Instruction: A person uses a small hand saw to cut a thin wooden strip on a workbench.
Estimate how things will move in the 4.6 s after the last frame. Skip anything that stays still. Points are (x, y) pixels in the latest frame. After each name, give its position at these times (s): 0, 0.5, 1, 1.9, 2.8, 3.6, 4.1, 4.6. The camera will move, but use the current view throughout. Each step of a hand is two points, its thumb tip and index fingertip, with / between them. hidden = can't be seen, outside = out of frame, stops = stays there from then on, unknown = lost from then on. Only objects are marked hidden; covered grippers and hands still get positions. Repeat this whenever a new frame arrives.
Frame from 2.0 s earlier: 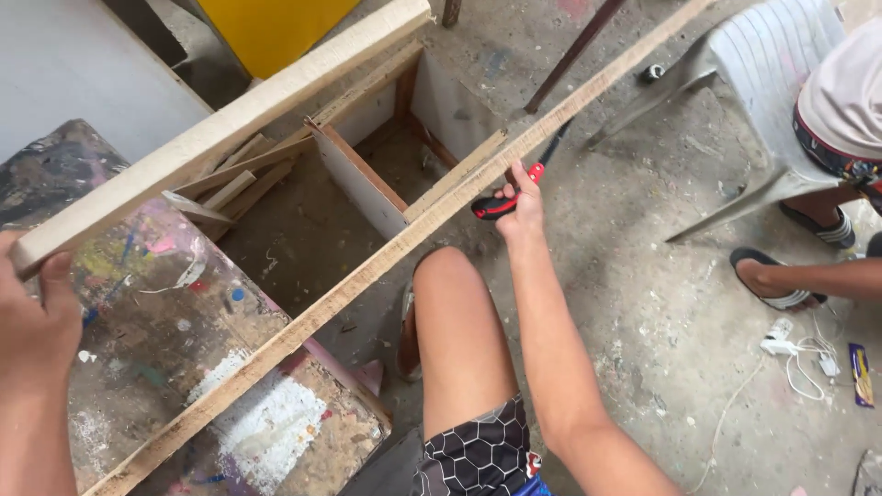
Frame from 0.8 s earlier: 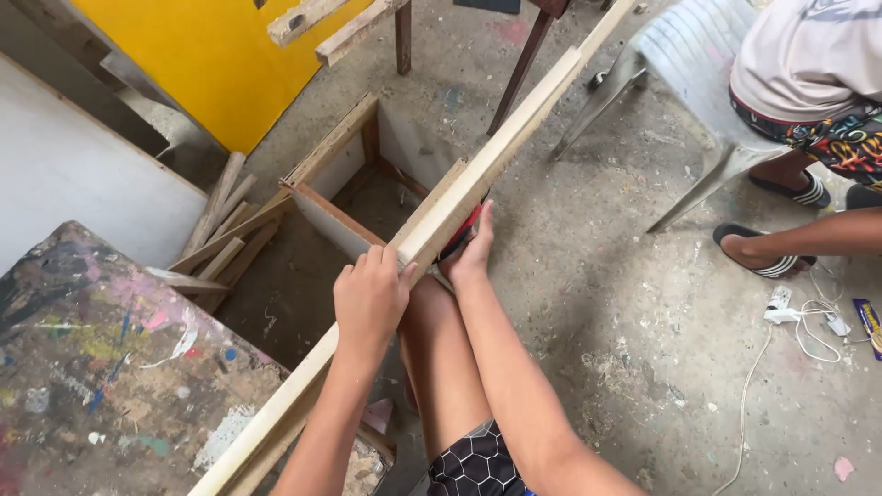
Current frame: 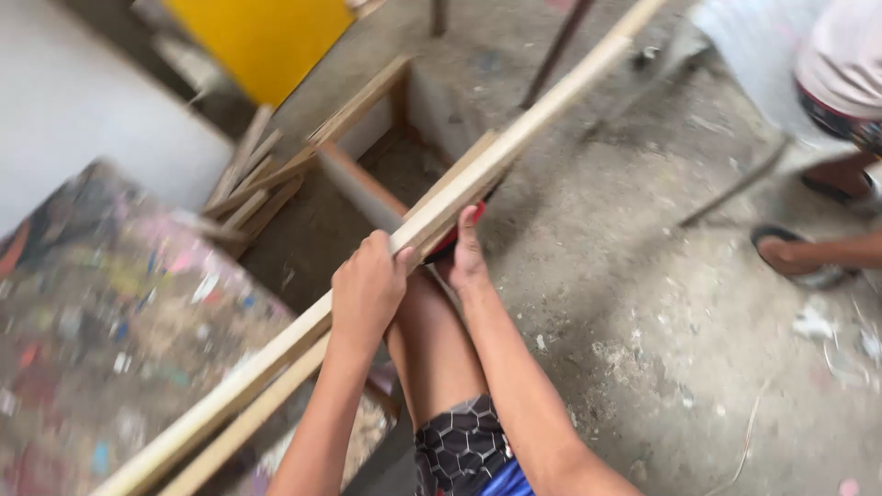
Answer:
small hand saw with red and black handle: (477, 214) (485, 204) (502, 223) (477, 232) (552, 212) (654, 110) stops
long thin wooden strip: (314, 358) (193, 454) (251, 449) (284, 414) (331, 411) (341, 390) (338, 403) (338, 395)
shorter pale wooden strip: (338, 300) (276, 355) (299, 374) (346, 327) (375, 338) (382, 322) (390, 316) (412, 301)
left hand: (411, 255)/(386, 257) (353, 298)/(361, 293) (374, 300)/(373, 292) (434, 265)/(413, 263) (433, 300)/(408, 296) (447, 275)/(427, 289) (431, 300)/(418, 300) (433, 299)/(416, 308)
right hand: (474, 204)/(441, 198) (476, 202)/(490, 207) (510, 212)/(478, 202) (494, 201)/(459, 193) (577, 199)/(552, 206) (646, 98)/(638, 100) (632, 100)/(640, 91) (633, 106)/(638, 92)

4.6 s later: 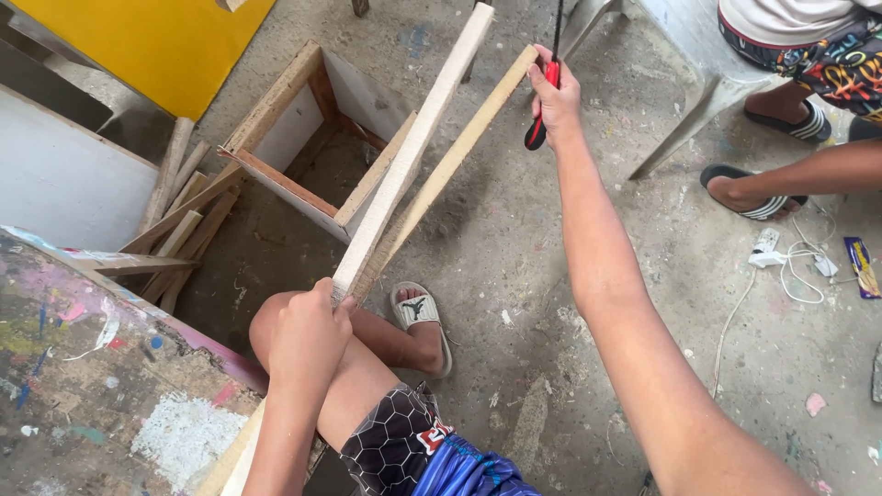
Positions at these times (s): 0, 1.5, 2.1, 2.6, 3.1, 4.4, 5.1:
long thin wooden strip: (255, 420) (351, 306) (347, 311) (347, 312) (258, 440) outside outside
shorter pale wooden strip: (324, 310) (326, 319) (323, 324) (325, 322) (316, 340) (317, 333) (288, 360)
left hand: (347, 304)/(329, 316) (353, 314)/(335, 323) (356, 315)/(340, 314) (356, 314)/(348, 287) (353, 315)/(345, 292) (366, 280)/(371, 268) (286, 423)/(215, 394)

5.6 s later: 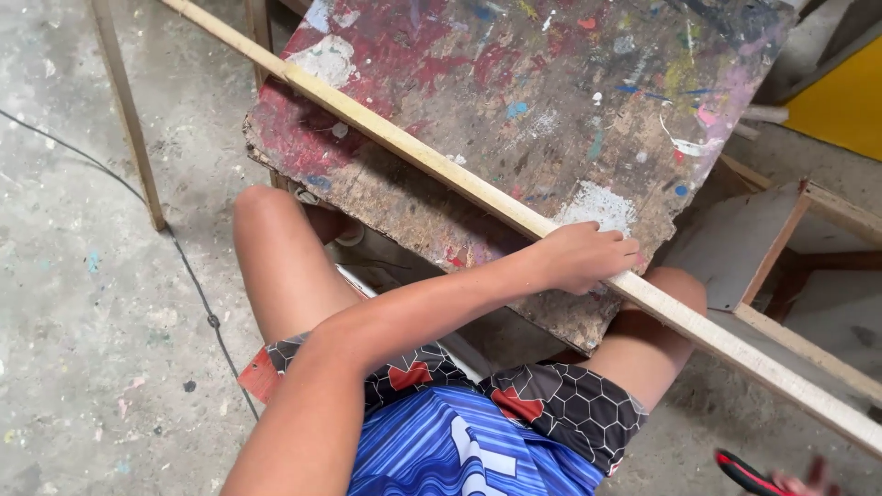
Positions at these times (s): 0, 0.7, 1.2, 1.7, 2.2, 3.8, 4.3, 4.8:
small hand saw with red and black handle: hidden (768, 432) (758, 414) (776, 432) outside outside outside hidden
long thin wooden strip: (427, 168) (373, 128) (373, 126) (347, 114) (457, 181) (511, 213) (511, 210) (455, 172)
shorter pale wooden strip: (641, 291) (700, 324) (703, 327) (687, 323) (805, 383) (749, 322) (871, 75) hidden
left hand: (594, 280)/(623, 264) (725, 341)/(743, 343) (539, 228)/(552, 164) (419, 167)/(415, 158) (540, 245)/(567, 218) (500, 223)/(497, 196) (503, 207)/(490, 202) (507, 217)/(501, 201)

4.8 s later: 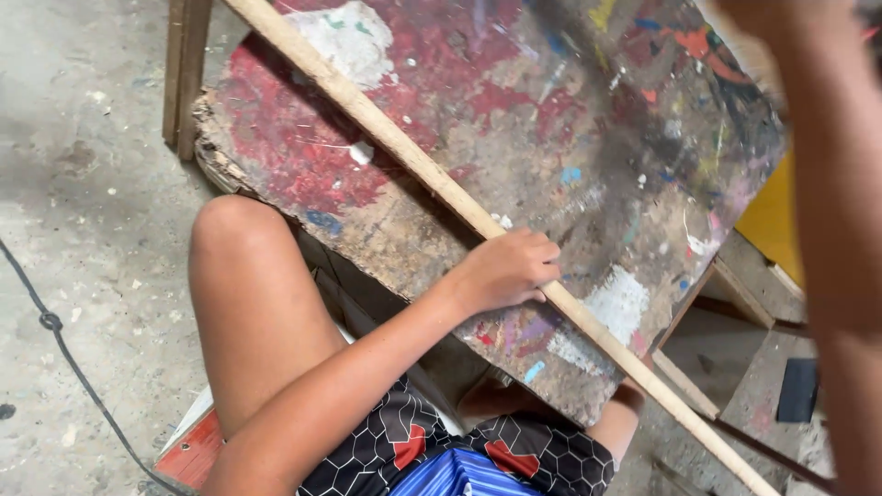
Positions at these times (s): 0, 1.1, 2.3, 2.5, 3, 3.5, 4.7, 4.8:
small hand saw with red and black handle: hidden (816, 491) (709, 449) (701, 452) (690, 455) (702, 456) (718, 406) (711, 459)
long thin wooden strip: (489, 227) (621, 323) (673, 351) (678, 352) (682, 353) (686, 355) stops
left hand: (546, 296)/(544, 278) (592, 316)/(604, 303) (648, 342)/(660, 327) (658, 346)/(673, 333) (679, 357)/(672, 332) (684, 360)/(669, 332) (696, 363)/(673, 330) (691, 363)/(669, 329)
right hand: outside/(712, 14) (798, 481)/(816, 446) outside/(721, 460) outside/(708, 464) (676, 495)/(693, 463) outside/(705, 464) (709, 445)/(714, 412) outside/(712, 459)

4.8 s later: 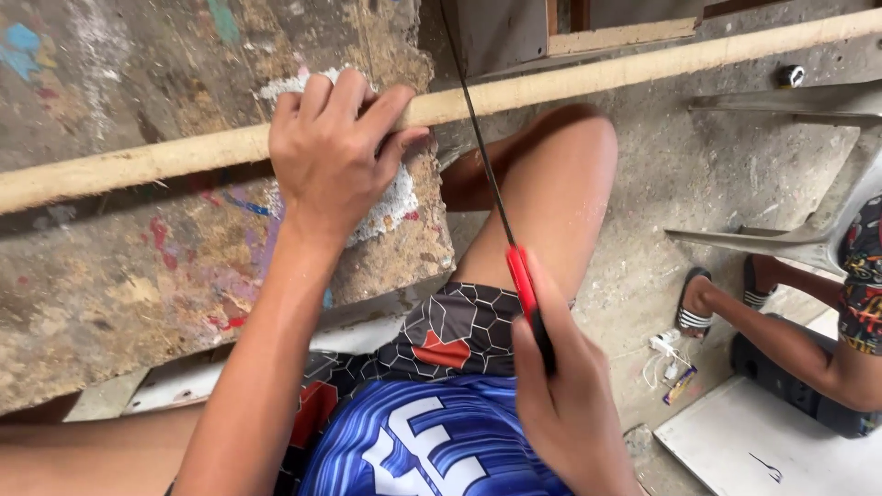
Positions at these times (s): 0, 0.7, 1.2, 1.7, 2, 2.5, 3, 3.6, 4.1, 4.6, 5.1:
small hand saw with red and black handle: (515, 254) (485, 145) (700, 119) (532, 248) (527, 256) (531, 271) (513, 265) (517, 268) (513, 286) (496, 258) (497, 185)
long thin wooden strip: (441, 106) (435, 108) (439, 107) (447, 106) (447, 104) (445, 107) (441, 105) (445, 99) (442, 100) (440, 101) (455, 90)
right hand: (523, 315)/(524, 247) (490, 205)/(496, 141) (645, 200)/(682, 147) (535, 321)/(548, 266) (532, 331)/(548, 277) (536, 342)/(549, 292) (519, 325)/(526, 276) (517, 323)/(525, 279) (510, 337)/(522, 298) (497, 309)/(508, 268) (487, 255)/(497, 205)

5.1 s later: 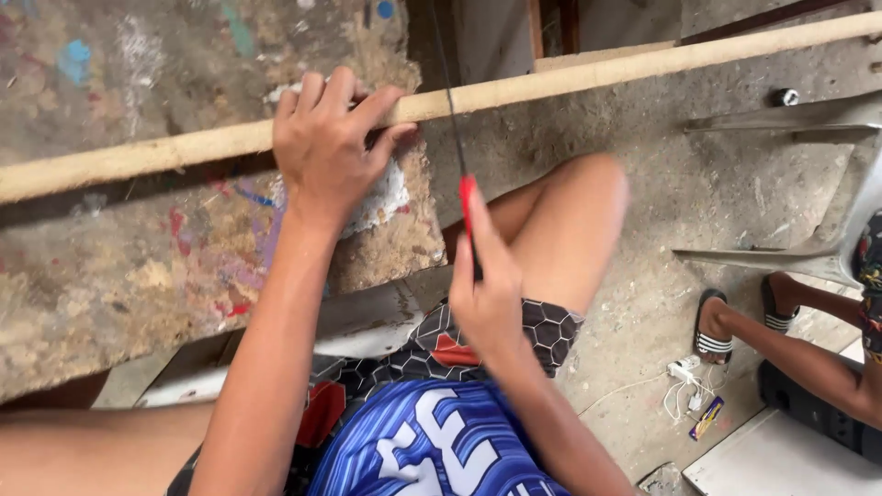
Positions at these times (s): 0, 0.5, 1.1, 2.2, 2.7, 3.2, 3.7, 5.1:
small hand saw with red and black handle: (467, 183) (469, 251) (466, 193) (465, 192) (500, 311) (469, 216) (447, 148) (449, 163)
long thin wooden strip: (427, 105) (420, 111) (420, 113) (418, 114) (413, 113) stops
left hand: (421, 124)/(384, 103) (422, 128)/(384, 105) (423, 128)/(381, 106) (419, 129)/(384, 103) (415, 125)/(378, 106) (408, 125)/(381, 102) (414, 125)/(379, 106) (399, 124)/(382, 106)
right hand: (462, 248)/(468, 200) (465, 304)/(474, 263) (468, 256)/(471, 210) (468, 247)/(469, 197) (498, 359)/(510, 322) (470, 276)/(480, 235) (450, 211)/(462, 163) (449, 217)/(455, 172)

